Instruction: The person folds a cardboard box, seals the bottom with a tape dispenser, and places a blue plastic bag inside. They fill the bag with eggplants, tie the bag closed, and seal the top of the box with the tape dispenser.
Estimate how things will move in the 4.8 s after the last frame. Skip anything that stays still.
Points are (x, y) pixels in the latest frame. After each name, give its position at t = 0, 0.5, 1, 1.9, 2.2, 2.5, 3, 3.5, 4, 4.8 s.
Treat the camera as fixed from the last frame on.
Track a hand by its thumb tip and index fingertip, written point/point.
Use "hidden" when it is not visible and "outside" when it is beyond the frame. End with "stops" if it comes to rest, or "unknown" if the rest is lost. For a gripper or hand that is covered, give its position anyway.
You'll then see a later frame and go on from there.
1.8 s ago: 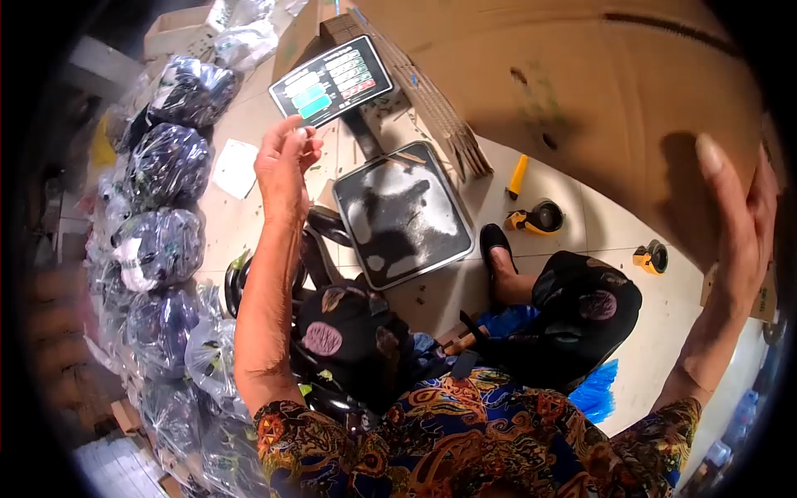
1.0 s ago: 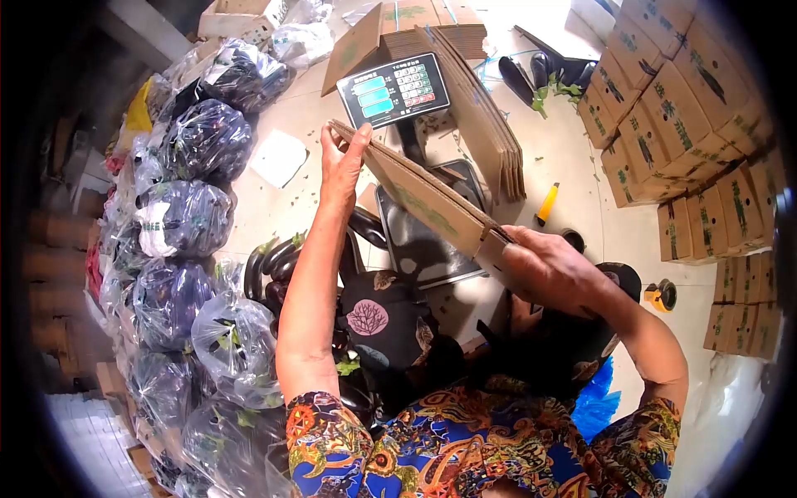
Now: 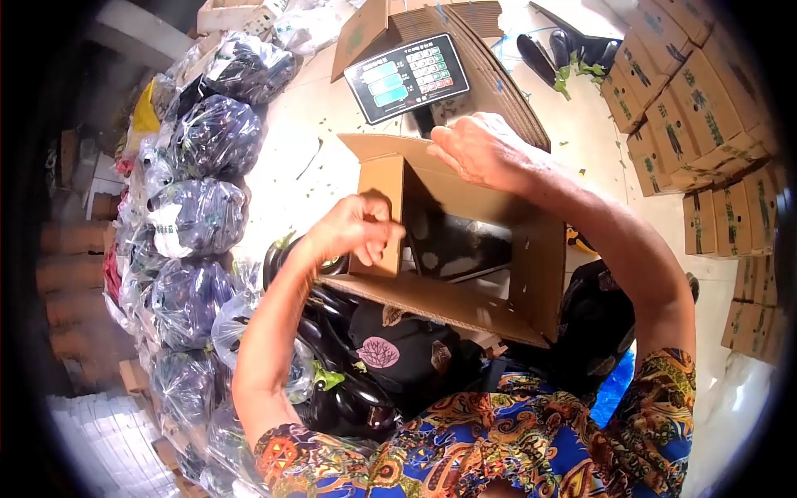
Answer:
cardboard box: (448, 237) (446, 231) (444, 223) (442, 228) (462, 228) (455, 233) (462, 237) (466, 227) (453, 232) (404, 246)
yellow tape dispenser: (578, 237) (578, 237) (578, 237) (578, 237) (578, 237) (591, 234) (581, 221) (663, 162) (460, 183) (417, 201)
left hand: (399, 235)/(377, 237) (401, 223)/(404, 224) (336, 209)/(310, 174) (377, 173)/(378, 162) (378, 168)/(377, 171) (371, 161)/(371, 167) (375, 169)/(378, 174) (378, 172)/(379, 174) (381, 169)/(381, 170) (357, 183)/(389, 199)
right hand: (432, 152)/(457, 150) (482, 225)/(480, 202) (425, 237)/(408, 210) (469, 245)/(460, 196) (589, 155)/(587, 154) (602, 249)/(607, 240) (582, 237)/(589, 238) (680, 201)/(653, 165) (476, 218)/(490, 175) (457, 228)/(449, 185)

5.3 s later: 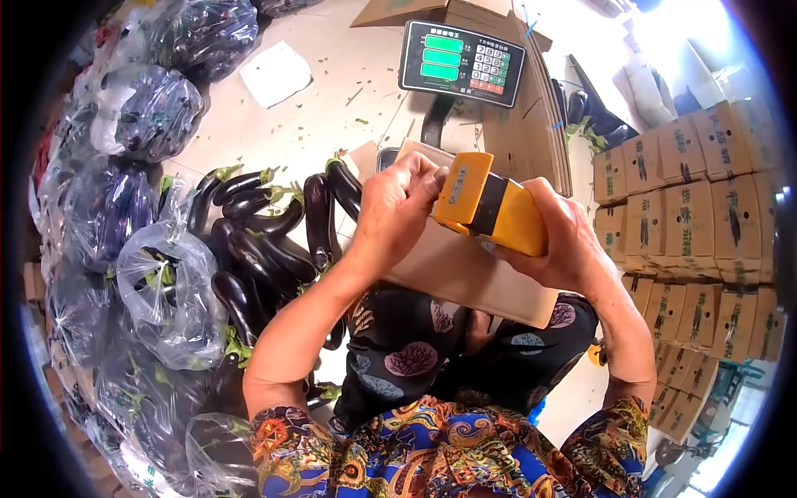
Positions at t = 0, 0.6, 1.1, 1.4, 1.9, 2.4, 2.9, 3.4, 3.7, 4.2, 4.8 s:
cardboard box: (458, 255) (458, 255) (436, 233) (425, 232) (452, 234) (496, 239) (501, 240) (496, 241) (500, 241) (501, 237) (457, 228)
yellow tape dispenser: (489, 207) (491, 220) (486, 216) (486, 218) (488, 217) (570, 263) (569, 279) (542, 289) (561, 271) (563, 291) (563, 291)
left hand: (442, 172)/(438, 189) (315, 160)/(313, 180) (377, 192)/(375, 201) (369, 190)/(373, 184) (400, 130)/(406, 133) (441, 149)/(421, 129) (442, 145)/(427, 126) (435, 145)/(423, 127) (439, 146)/(428, 125) (449, 145)/(429, 129) (346, 130)/(341, 120)
right hand: (503, 247)/(520, 202) (511, 252)/(528, 211) (506, 251)/(517, 204) (506, 250)/(518, 204) (507, 247)/(520, 199) (587, 291)/(602, 260) (571, 304)/(592, 271) (553, 310)/(564, 291) (553, 269)/(554, 255) (550, 263)/(552, 254) (507, 228)/(506, 212)

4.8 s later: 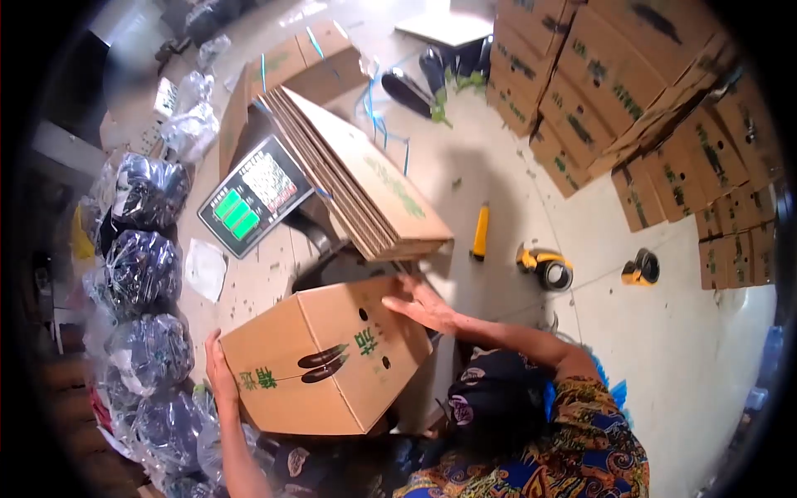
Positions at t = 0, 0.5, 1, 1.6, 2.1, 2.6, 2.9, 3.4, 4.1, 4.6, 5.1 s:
cardboard box: (324, 355) (302, 398) (254, 480) (325, 410) (320, 378) (327, 387) (363, 359) (359, 380) (371, 359) stops
stack of flattened cardboard boxes: (361, 174) (361, 174) (361, 174) (354, 175) (350, 161) (365, 172) stops
left hand: (216, 345)/(217, 330) (206, 383)/(220, 373) (204, 386)/(230, 354) (280, 375)/(289, 381) (276, 349)/(270, 330) (270, 359)/(277, 346) (307, 345)/(323, 335) (275, 353)/(263, 340) (332, 389)/(332, 371) (330, 391)/(328, 376) (355, 391)/(353, 373)
right hand: (387, 303)/(395, 273) (374, 340)/(360, 325) (360, 483)/(349, 483) (360, 251)/(382, 206) (329, 244)/(368, 173) (405, 277)/(409, 286) (407, 295)/(411, 288) (444, 318)/(447, 314) (575, 323)/(577, 317) (553, 375)/(566, 358) (548, 400)/(551, 401)

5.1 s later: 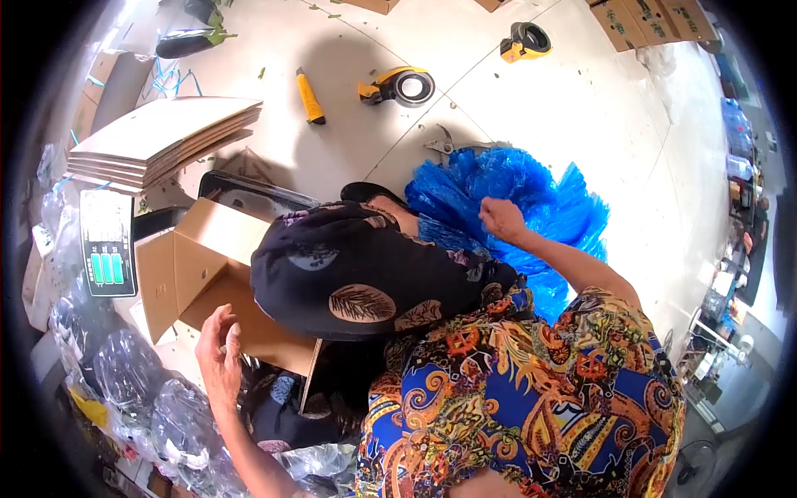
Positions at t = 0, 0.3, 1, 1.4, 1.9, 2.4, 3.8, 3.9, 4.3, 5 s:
blue plastic bag: (492, 199) (448, 186) (113, 250) (169, 333) (202, 353) (243, 405) (264, 422) (260, 411) (286, 402) (217, 359)
left hand: (234, 327)/(228, 310) (225, 327)/(217, 306) (171, 270)/(163, 232) (212, 364)/(207, 350) (199, 321)/(175, 307) (235, 359)/(234, 341) (200, 383)/(207, 385) (182, 383)/(185, 374) (159, 381)/(166, 372) (204, 362)/(182, 357)
right hand: (481, 214)/(486, 213) (468, 170)/(471, 176) unknown

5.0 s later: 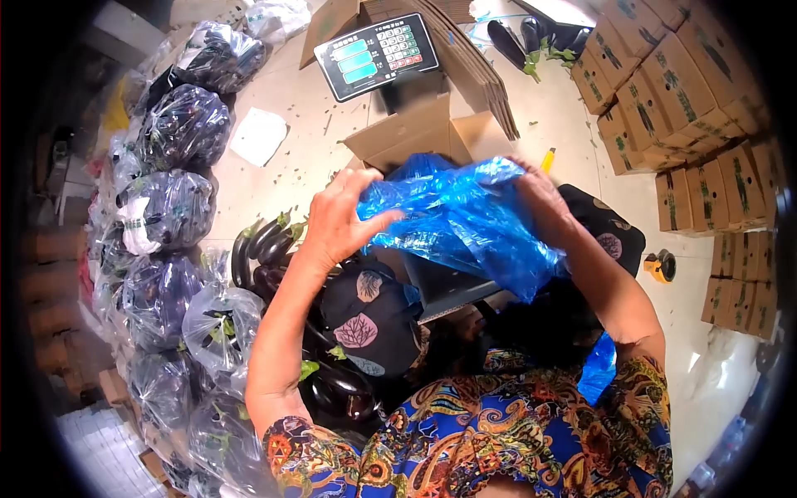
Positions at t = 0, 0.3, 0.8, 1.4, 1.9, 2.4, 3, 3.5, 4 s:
blue plastic bag: (461, 222) (424, 194) (422, 202) (439, 185) (422, 180) (412, 184) (442, 230) (459, 217) (439, 225)
left hand: (383, 206)/(370, 178) (329, 192)/(331, 180) (339, 149)/(345, 150) (345, 274)/(349, 263) (339, 251)/(302, 215) (336, 258)/(337, 244) (388, 302)/(364, 306) (375, 264)/(383, 259) (371, 256)/(391, 259)
right hand: (502, 170)/(490, 161) (500, 114)/(487, 110) (472, 105)/(473, 103) (560, 171)/(561, 171) (486, 239)/(476, 206) (441, 235)/(433, 228) (541, 310)/(531, 306) (522, 275)/(509, 261) (522, 371)/(501, 356)

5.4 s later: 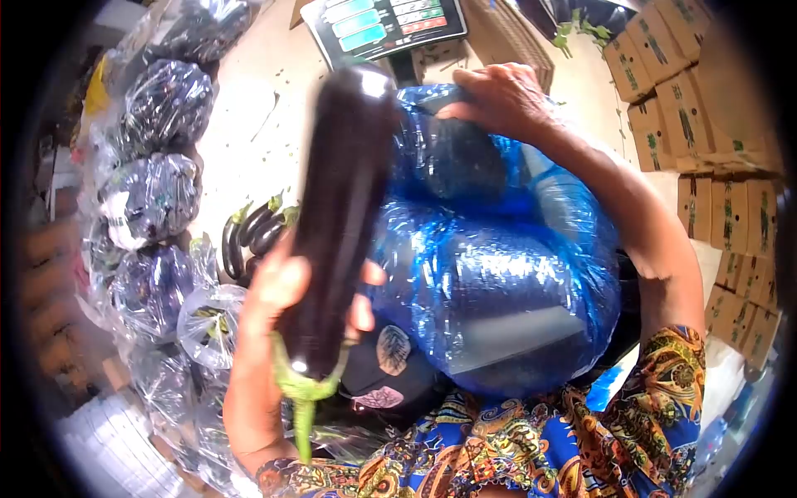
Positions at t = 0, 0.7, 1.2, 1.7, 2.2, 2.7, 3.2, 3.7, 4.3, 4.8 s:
blue plastic bag: (498, 243) (471, 221) (464, 227) (458, 224) (451, 207) (439, 220) stops
plump dark eggplant: (280, 333) (280, 333) (280, 333) (280, 333) (280, 333) (273, 329) (296, 291) (342, 255) (340, 266) (340, 266)
glossy purple eggplant: (285, 288) (285, 288) (285, 288) (285, 288) (285, 288) (285, 288) (285, 288) (285, 288) (285, 281) (246, 271)
left hand: (293, 258)/(343, 227) (493, 231)/(475, 221) (440, 210)/(437, 189) (346, 246)/(340, 238) (343, 222)/(314, 217) (285, 324)/(258, 330) (277, 281)/(283, 266) (357, 247)/(323, 258) (304, 284)/(270, 289) (221, 283)/(249, 237)
right hand: (440, 113)/(471, 86) (448, 103)/(445, 86) (445, 108)/(451, 86) (445, 96)/(463, 87) (460, 101)/(440, 82) (430, 119)/(390, 95) (413, 245)/(403, 228) (439, 245)/(431, 232) (441, 254)/(439, 242) (387, 243)/(379, 223)

